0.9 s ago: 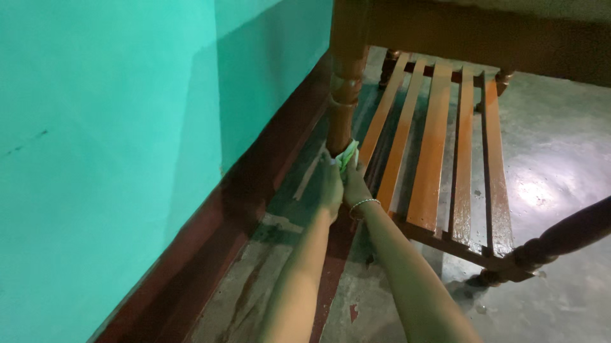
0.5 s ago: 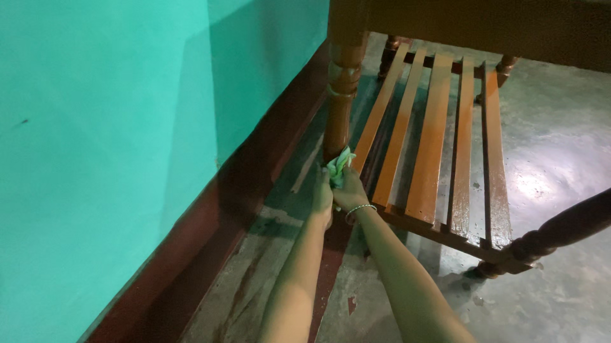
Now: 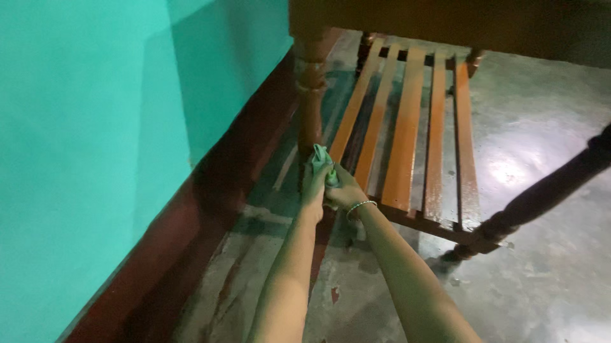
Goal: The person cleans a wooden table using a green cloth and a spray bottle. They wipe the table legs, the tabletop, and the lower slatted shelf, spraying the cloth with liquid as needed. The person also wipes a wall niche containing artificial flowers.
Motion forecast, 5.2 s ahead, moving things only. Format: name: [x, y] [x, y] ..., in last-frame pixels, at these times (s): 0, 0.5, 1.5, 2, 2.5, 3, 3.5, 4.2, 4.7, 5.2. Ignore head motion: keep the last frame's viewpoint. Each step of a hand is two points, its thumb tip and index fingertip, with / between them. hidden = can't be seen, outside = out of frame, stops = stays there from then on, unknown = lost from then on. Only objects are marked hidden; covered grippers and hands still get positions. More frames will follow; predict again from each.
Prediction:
green cloth: [323, 164] [360, 158] [508, 207] [597, 244] [602, 261] outside outside outside hidden hidden
left hand: [330, 162]/[321, 149] [369, 155]/[361, 147] [526, 203]/[506, 182] outside/[591, 214] outside/[597, 235] outside outside outside unknown
right hand: [322, 193]/[326, 163] [355, 189]/[372, 141] [516, 257]/[553, 185] outside outside outside outside outside unknown

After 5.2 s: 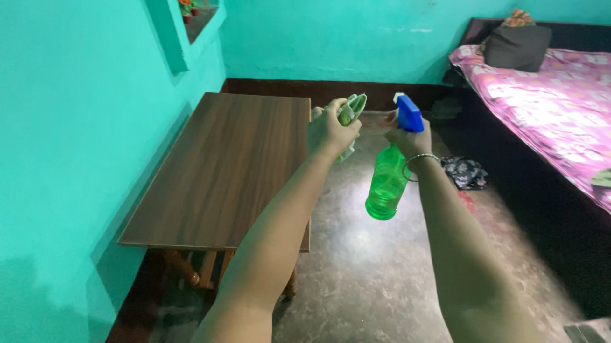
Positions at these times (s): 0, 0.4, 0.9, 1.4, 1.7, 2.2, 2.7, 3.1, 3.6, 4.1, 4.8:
green cloth: [348, 116] [329, 59] [325, 4] outside outside outside outside outside outside outside outside
green spray bottle with blue nozzle: [389, 175] [371, 108] [361, 45] [361, 15] outside outside outside outside outside outside outside
left hand: [356, 123]/[345, 102] [337, 62]/[324, 40] [333, 12]/outside outside outside outside outside outside outside outside outside
right hand: [386, 135]/[390, 121] [376, 80]/[379, 62] [356, 24]/[357, 7] outside outside outside outside outside outside outside outside

